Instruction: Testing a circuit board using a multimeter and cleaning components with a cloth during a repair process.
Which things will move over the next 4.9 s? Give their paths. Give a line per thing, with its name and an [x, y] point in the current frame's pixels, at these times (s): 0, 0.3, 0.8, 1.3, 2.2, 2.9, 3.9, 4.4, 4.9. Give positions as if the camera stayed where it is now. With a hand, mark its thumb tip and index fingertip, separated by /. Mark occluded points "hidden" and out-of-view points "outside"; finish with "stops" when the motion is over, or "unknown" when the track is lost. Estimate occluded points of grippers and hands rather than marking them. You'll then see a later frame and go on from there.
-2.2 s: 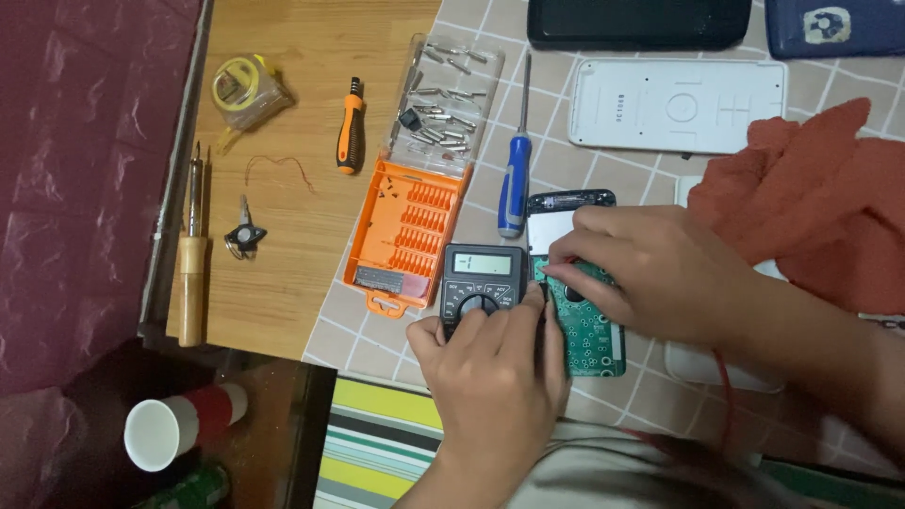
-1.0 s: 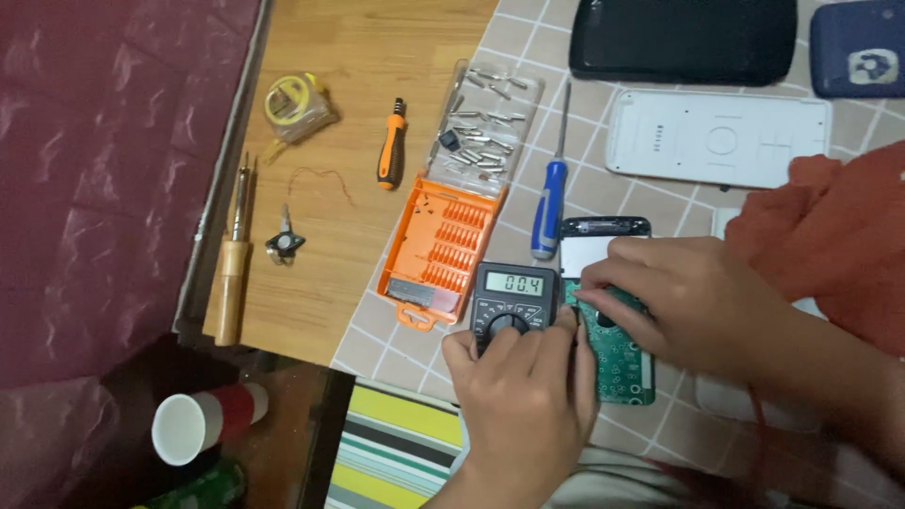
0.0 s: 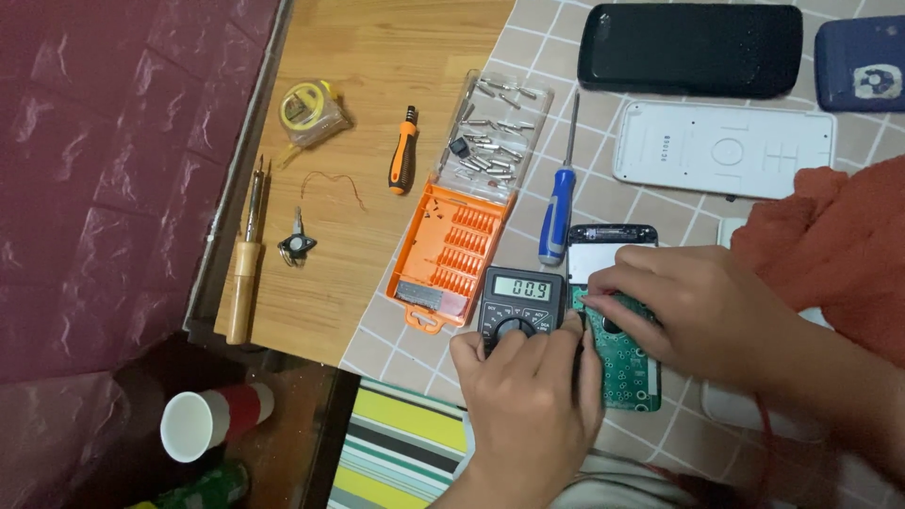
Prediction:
black test probe: [578, 356] [580, 355] [579, 361] [581, 363] [608, 452] [627, 449] [619, 461] stops
red test probe: [600, 294] [601, 295] [601, 295] [602, 291] [679, 345] [666, 383] [687, 370] [660, 393] [650, 393]
left hand: [589, 336]/[580, 327] [589, 338]/[579, 328] [587, 339]/[578, 335] [590, 339]/[581, 337] [630, 428]/[617, 415] [648, 432]/[635, 419] [643, 440]/[628, 426] stops
right hand: [595, 308]/[596, 293] [597, 307]/[597, 293] [597, 307]/[593, 292] [595, 307]/[592, 289] [667, 369]/[665, 355] [660, 396]/[662, 391] [677, 391]/[670, 380] [679, 404]/[669, 394] [664, 401]/[671, 398]

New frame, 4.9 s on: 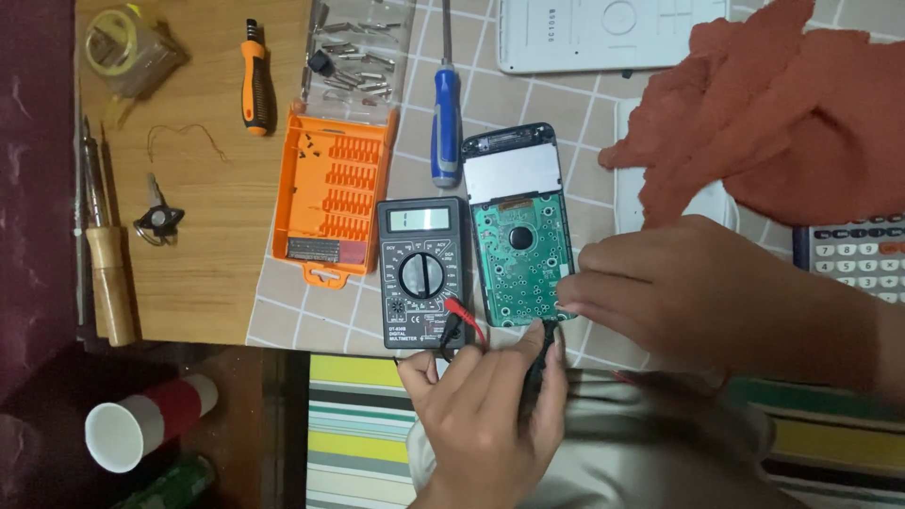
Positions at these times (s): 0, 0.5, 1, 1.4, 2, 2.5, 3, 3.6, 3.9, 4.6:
black test probe: [536, 370] [516, 374] [516, 377] [521, 384] [530, 378] stops
left hand: [556, 346]/[543, 340] [532, 352]/[518, 346] [530, 356]/[519, 348] [539, 361]/[527, 355] [548, 352]/[535, 346] stops
right hand: [582, 306]/[589, 302] [599, 309]/[604, 322] [562, 326]/[583, 338] [614, 308]/[599, 320] [615, 307]/[590, 315] [621, 308]/[593, 316] [613, 303]/[588, 314] [618, 303]/[587, 311] [615, 300]/[592, 313] [609, 302]/[588, 314]

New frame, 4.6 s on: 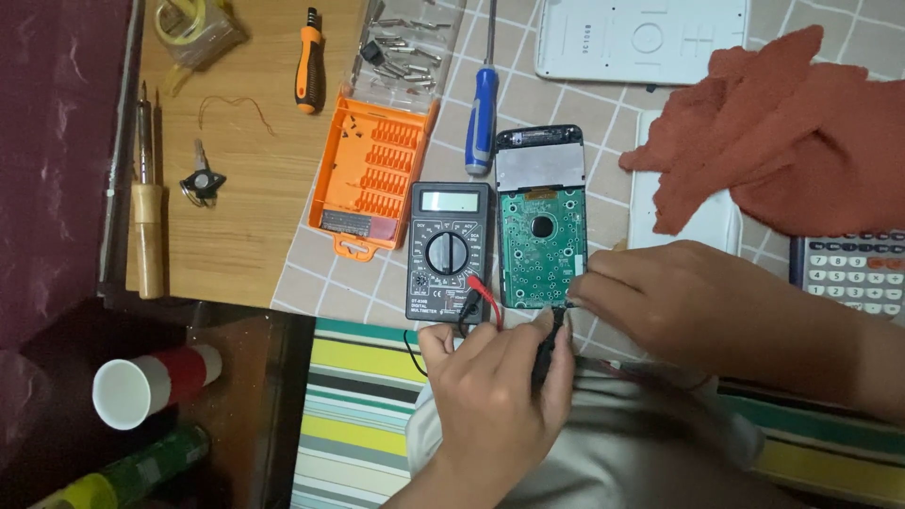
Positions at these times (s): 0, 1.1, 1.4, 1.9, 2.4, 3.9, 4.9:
black digital multimeter: [448, 252] [443, 244] [453, 257] [261, 264] [254, 232] [257, 223] [257, 223]
black test probe: [544, 355] [372, 268] [383, 268] [185, 306] [192, 242] [314, 389] [314, 389]
red test probe: [574, 303] [600, 290] [582, 282] [534, 334] [369, 384] hidden hidden
rust-red cloth: [776, 137] [776, 137] [776, 137] [776, 137] [776, 137] [776, 137] [733, 168]
left hand: [565, 330]/[551, 327] [505, 297]/[393, 245] [489, 305]/[402, 252] [332, 304]/[210, 280] [294, 271]/[206, 218] [583, 302]/[528, 134] [593, 277]/[504, 128]
right hand: [619, 297]/[599, 306] [593, 323]/[569, 307] [588, 332]/[565, 318] [538, 398]/[504, 369] [371, 421]/[334, 391] [614, 217]/[623, 90] [604, 185]/[581, 158]

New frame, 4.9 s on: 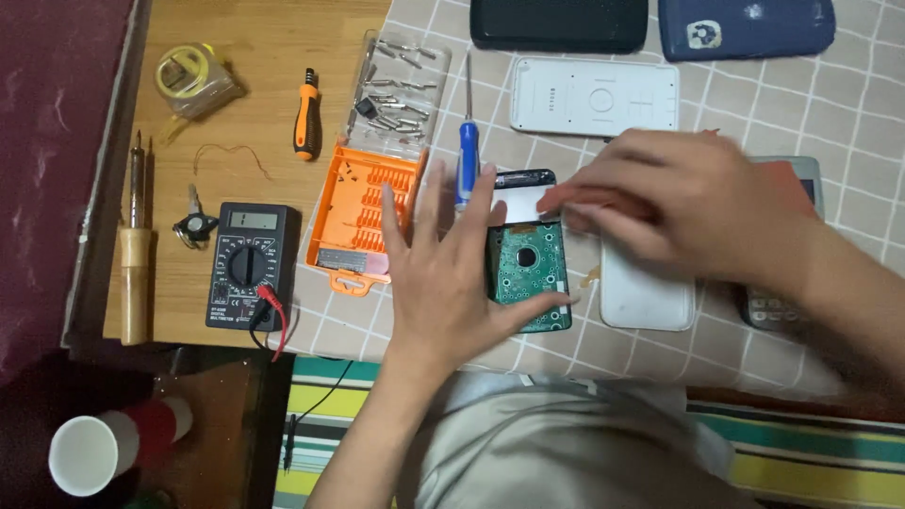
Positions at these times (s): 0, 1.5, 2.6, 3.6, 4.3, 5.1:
rust-red cloth: [679, 202] [687, 171] [684, 187] [689, 198] [685, 197] [680, 222]
black calculator front housing: [523, 178] [552, 178] [552, 214] hidden hidden [573, 222]
left hand: [572, 299]/[490, 171] [537, 274]/[480, 173] [568, 283]/[529, 210] [564, 285]/[525, 212] [563, 285]/[524, 214] [555, 285]/[520, 213]
right hand: [577, 218]/[555, 196] [561, 239]/[561, 224] [563, 263]/[550, 258] [542, 229]/[556, 227] [554, 255]/[537, 213] [548, 275]/[548, 232]

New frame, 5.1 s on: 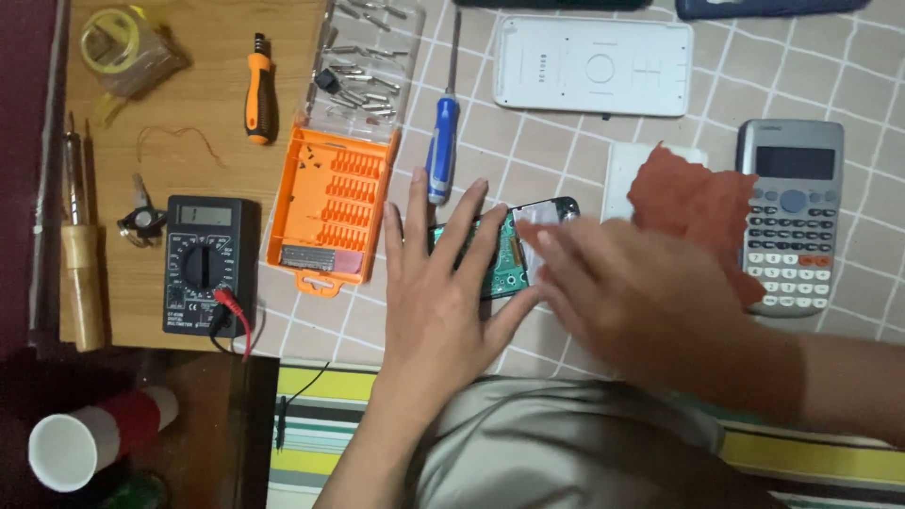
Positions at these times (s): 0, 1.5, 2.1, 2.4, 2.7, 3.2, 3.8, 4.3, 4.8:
rust-red cloth: [686, 215] [698, 155] [685, 217] [687, 222] [679, 211] [684, 182] [687, 157] [697, 155] [674, 188]
green circuit board with LCD: [498, 254] [502, 259] [498, 254] [501, 255] [499, 252] [497, 251] [502, 253] [507, 252] [520, 243]
black calculator front housing: [566, 211] hidden [572, 218] [571, 220] [571, 214] [567, 204] [564, 204] [581, 237] [596, 232]
left hand: [542, 287]/[504, 207] [550, 292]/[508, 206] [543, 289]/[519, 203] [545, 288]/[519, 205] [544, 285]/[520, 204] [544, 284]/[518, 207] [548, 286]/[521, 202] [569, 298]/[521, 204] [577, 287]/[533, 199]
right hand: [534, 276]/[535, 229] [544, 252]/[545, 213] [536, 330]/[537, 249] [537, 335]/[530, 249] [541, 326]/[529, 252] [561, 296]/[521, 257] [562, 285]/[525, 231] [697, 99]/[673, 104] [614, 203]/[627, 174]

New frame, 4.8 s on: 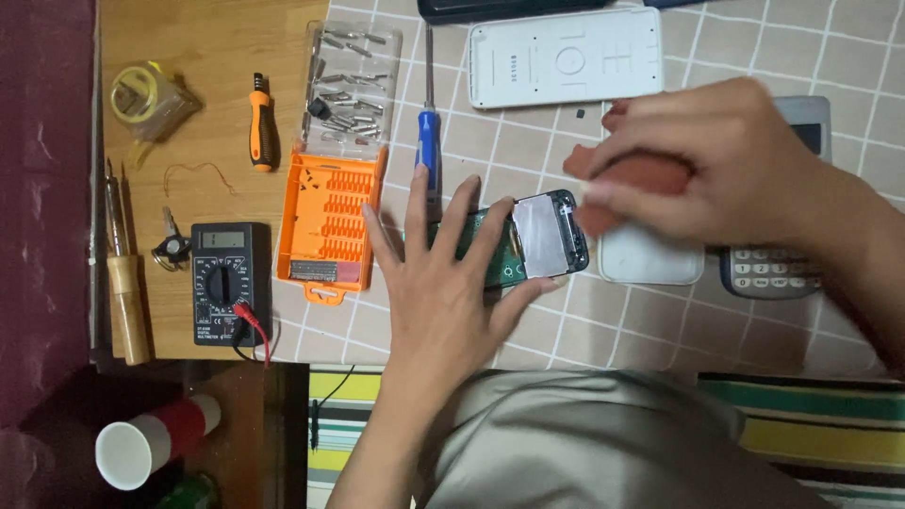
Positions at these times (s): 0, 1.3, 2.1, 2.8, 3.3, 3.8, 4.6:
rust-red cloth: [636, 181] [640, 164] [570, 182] [566, 183] [706, 137] [682, 157] [664, 160]
green circuit board with LCD: [499, 245] [478, 251] [430, 269] [445, 260] [500, 239] [526, 228] [487, 226]
black calculator front housing: [570, 229] hidden hidden hidden [549, 209] [573, 199] [573, 201]
left hand: [556, 282]/[508, 202] [496, 292]/[478, 256] [472, 300]/[355, 232] [480, 300]/[377, 229] [563, 279]/[482, 203] [583, 244]/[516, 181] [567, 243]/[467, 165]
right hand: [580, 200]/[592, 171] [508, 261]/[502, 246] [432, 274]/[431, 261] [477, 288]/[485, 273] [705, 59]/[713, 45] [603, 156]/[624, 129] [601, 157]/[616, 139]

